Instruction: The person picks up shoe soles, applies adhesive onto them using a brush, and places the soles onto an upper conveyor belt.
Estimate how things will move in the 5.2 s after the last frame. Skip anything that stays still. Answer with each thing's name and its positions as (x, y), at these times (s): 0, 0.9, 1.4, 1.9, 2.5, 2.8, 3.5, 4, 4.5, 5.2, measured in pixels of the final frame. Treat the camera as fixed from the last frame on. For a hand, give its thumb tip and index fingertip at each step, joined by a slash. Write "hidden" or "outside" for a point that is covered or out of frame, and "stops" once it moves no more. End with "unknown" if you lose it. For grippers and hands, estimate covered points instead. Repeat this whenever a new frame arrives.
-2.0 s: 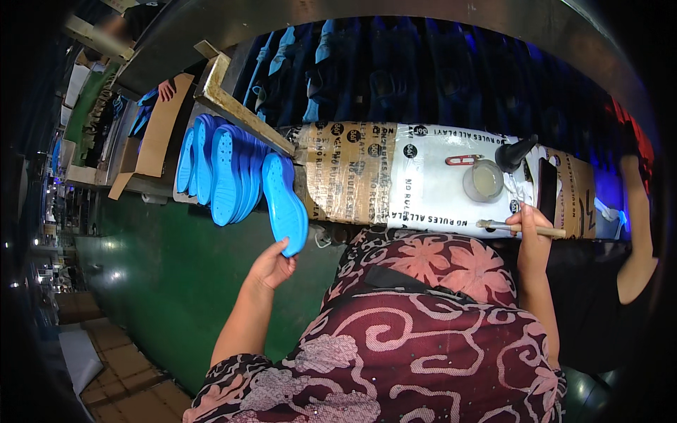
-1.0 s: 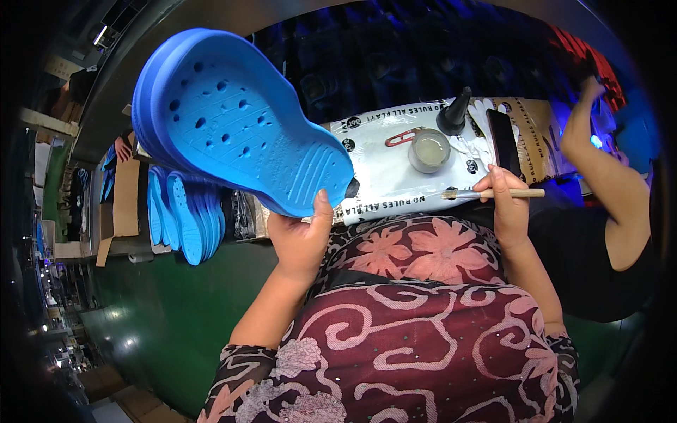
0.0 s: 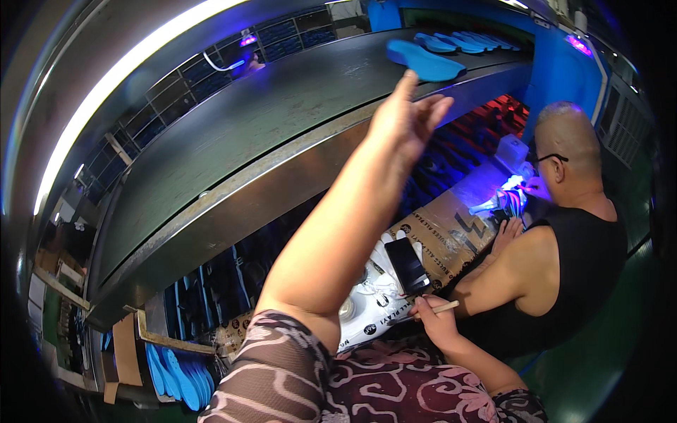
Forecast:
wooden-handled glue brush: (432, 311) (367, 313) (288, 325) (222, 361) (249, 352) (274, 336) (376, 296) (356, 299) (370, 294) (324, 340)
stack of blue shoe soles: (193, 375) (193, 375) (193, 375) (193, 375) (236, 374) (249, 356) (250, 342) stops
stack of blue shoe soles: (168, 369) (168, 369) (168, 369) (171, 364) (229, 400) (232, 382) (209, 340) (215, 349) stops
blue shoe sole: (183, 377) (183, 377) (183, 377) (183, 377) (241, 373) (256, 353) (253, 334) (250, 338) (242, 342) (243, 311)
blue shoe sole: hidden (167, 366) (167, 366) (172, 365) (234, 402) (236, 382) (208, 340) (213, 349) stops
left hand: (410, 77)/(430, 98) (192, 400)/(205, 402) (168, 394)/(171, 398) (175, 361)/(181, 359) (261, 404)/(251, 399) (268, 391)/(254, 379) (249, 358)/(240, 350) (252, 358)/(238, 346) (247, 359)/(252, 349) (278, 349)/(263, 332)
right hand: (417, 300)/(411, 314) (359, 296)/(362, 312) (274, 318)/(280, 326) (221, 378)/(221, 356) (251, 373)/(249, 351) (273, 359)/(275, 334) (380, 280)/(369, 293) (346, 297)/(353, 299) (356, 292)/(360, 297) (307, 337)/(315, 341)

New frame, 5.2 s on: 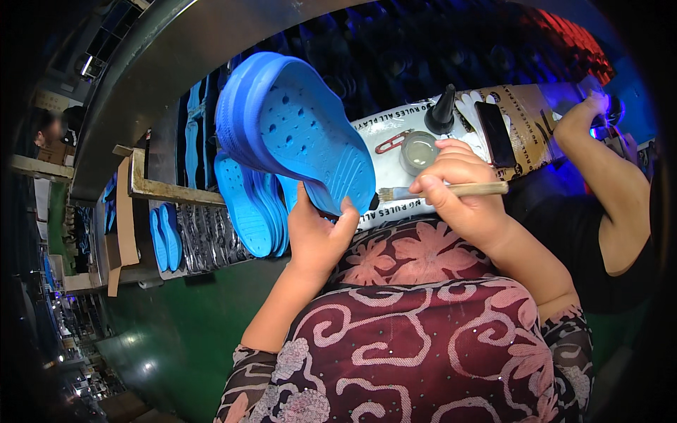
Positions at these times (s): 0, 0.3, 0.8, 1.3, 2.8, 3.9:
wooden-handled glue brush: (444, 190) (431, 195) (424, 197) (429, 206) (509, 187) (468, 180)
blue shoe sole: (298, 135) (294, 135) (290, 135) (284, 147) (498, 91) hidden
left hand: (347, 200)/(323, 172) (349, 204)/(327, 177) (347, 203)/(322, 176) (347, 208)/(328, 190) (504, 165)/(480, 100) (235, 231)/(227, 227)
right hand: (423, 180)/(423, 190) (400, 189)/(406, 196) (400, 191)/(406, 195) (400, 203)/(407, 204) (485, 172)/(484, 184) (459, 168)/(453, 181)

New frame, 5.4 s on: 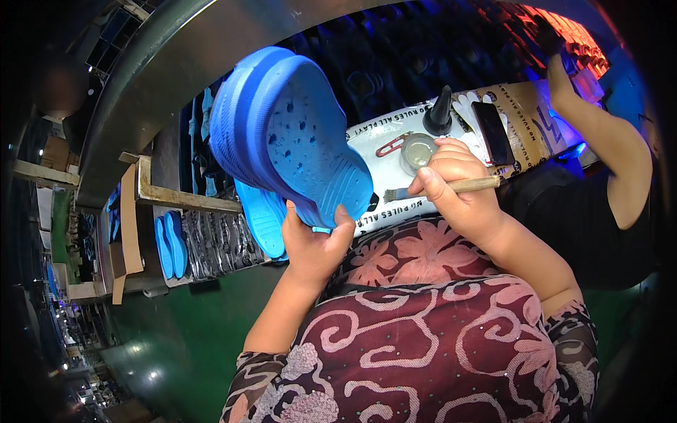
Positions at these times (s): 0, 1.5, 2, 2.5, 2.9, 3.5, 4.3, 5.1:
wooden-handled glue brush: (442, 188) (458, 208) (502, 188) (525, 185) (482, 181) (483, 153) (464, 149) (439, 193)
blue shoe sole: (291, 140) (343, 171) (461, 127) hidden hidden hidden hidden hidden
blue shoe sole: (365, 152) (365, 152) (365, 152) (365, 152) (365, 152) (333, 158) (342, 138) (305, 117)
left hand: (342, 208)/(316, 181) (354, 200)/(339, 164) (430, 218)/(414, 140) outside (284, 206)/(270, 198) (288, 212)/(283, 204) (329, 206)/(319, 185) (361, 195)/(330, 164)
right hand: (418, 174)/(421, 192) (422, 192)/(429, 198) (492, 172)/(491, 188) (520, 169)/(512, 181) (476, 166)/(464, 179) (475, 138)/(468, 149) (450, 136)/(447, 146) (417, 182)/(420, 192)

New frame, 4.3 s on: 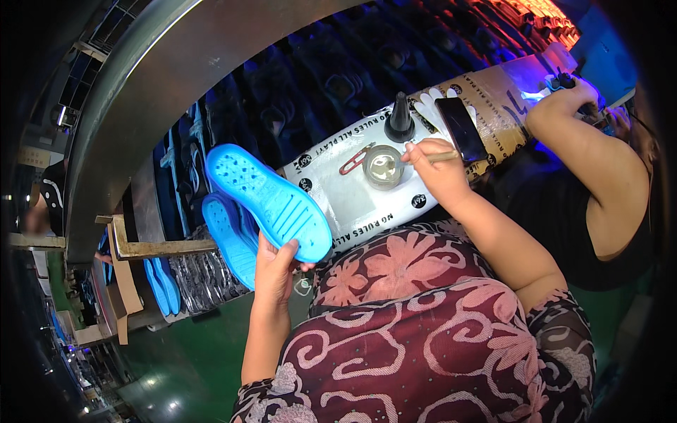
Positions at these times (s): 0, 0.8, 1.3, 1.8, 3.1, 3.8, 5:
wooden-handled glue brush: (426, 159) (394, 224) (391, 219) (397, 226) (481, 188) (466, 180) (389, 231)
blue shoe sole: (269, 203) (239, 178) (239, 174) (236, 189) (458, 53) hidden hidden
blue shoe sole: (228, 240) (228, 240) (228, 240) (228, 240) (228, 240) (235, 244) (240, 195)
left hand: (295, 240)/(284, 218) (319, 230)/(282, 207) (316, 232)/(281, 205) (317, 234)/(289, 216) (509, 117)/(468, 52) (224, 232)/(208, 219) (301, 244)/(272, 220)
right hand: (409, 148)/(408, 158) (367, 218)/(374, 223) (362, 213)/(374, 220) (364, 226)/(378, 225) (463, 172)/(459, 188) (454, 167)/(448, 183) (362, 225)/(370, 236)

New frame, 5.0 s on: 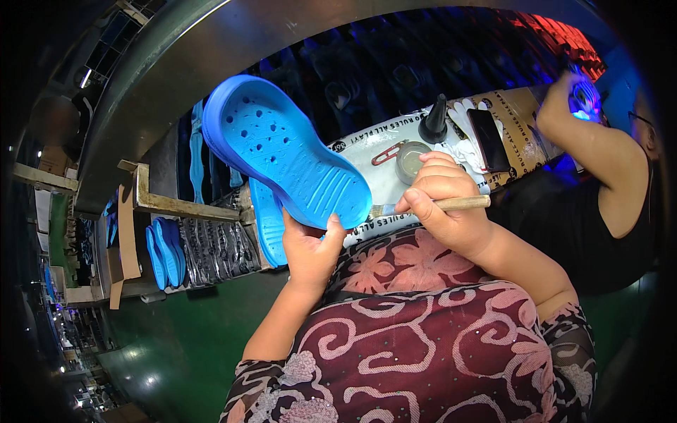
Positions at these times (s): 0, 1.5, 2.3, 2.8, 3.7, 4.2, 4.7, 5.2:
wooden-handled glue brush: (431, 206) (425, 214) (508, 196) (508, 191) (480, 192) (459, 186) (442, 205) (439, 209)
blue shoe sole: (288, 154) (295, 153) (547, 17) hidden hidden hidden hidden hidden
blue shoe sole: (271, 224) (271, 224) (271, 224) (271, 224) (310, 191) (296, 150) (298, 146) (290, 154)
left hand: (334, 216)/(308, 189) (351, 216)/(337, 197) (562, 24)/(546, 19) (419, 136)/(414, 118) (297, 208)/(287, 201) (342, 206)/(320, 181) (355, 210)/(328, 184) (360, 213)/(339, 190)
right hand: (408, 195)/(410, 210) (400, 206)/(408, 211) (500, 177)/(492, 192) (502, 174)/(494, 188) (474, 173)/(465, 192) (443, 162)/(438, 184) (416, 197)/(423, 204) (413, 206)/(422, 210)

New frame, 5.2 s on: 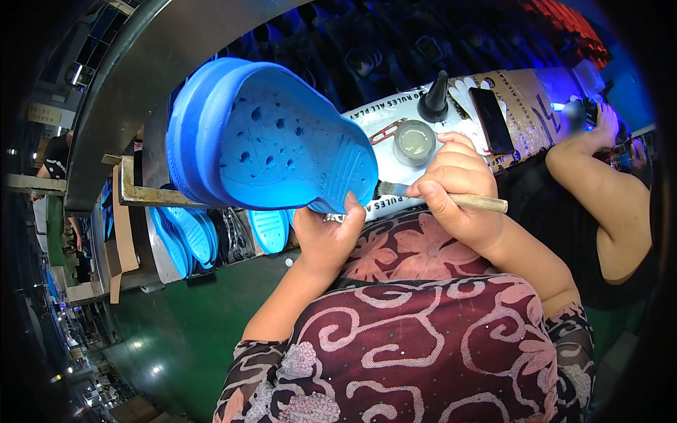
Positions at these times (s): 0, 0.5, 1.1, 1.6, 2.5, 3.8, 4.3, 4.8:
wooden-handled glue brush: (442, 197) (435, 201) (451, 184) (473, 178) (527, 172) (449, 135) (468, 134) (436, 195)
blue shoe sole: (273, 137) (259, 149) (260, 135) (249, 127) hidden hidden hidden hidden
blue shoe sole: (270, 225) (270, 225) (270, 225) (270, 225) (270, 225) (271, 194) (258, 177) (278, 129)
left hand: (355, 198)/(332, 174) (351, 195)/(328, 175) (345, 190)/(313, 165) (345, 186)/(306, 159) (524, 1)/outside (273, 219)/(279, 219) (291, 200)/(289, 193) (339, 197)/(319, 177)
right hand: (413, 192)/(423, 196) (413, 189)/(415, 202) (423, 174)/(425, 185) (455, 160)/(451, 175) (522, 153)/(510, 165) (430, 130)/(435, 136) (458, 116)/(448, 132) (413, 185)/(414, 194)

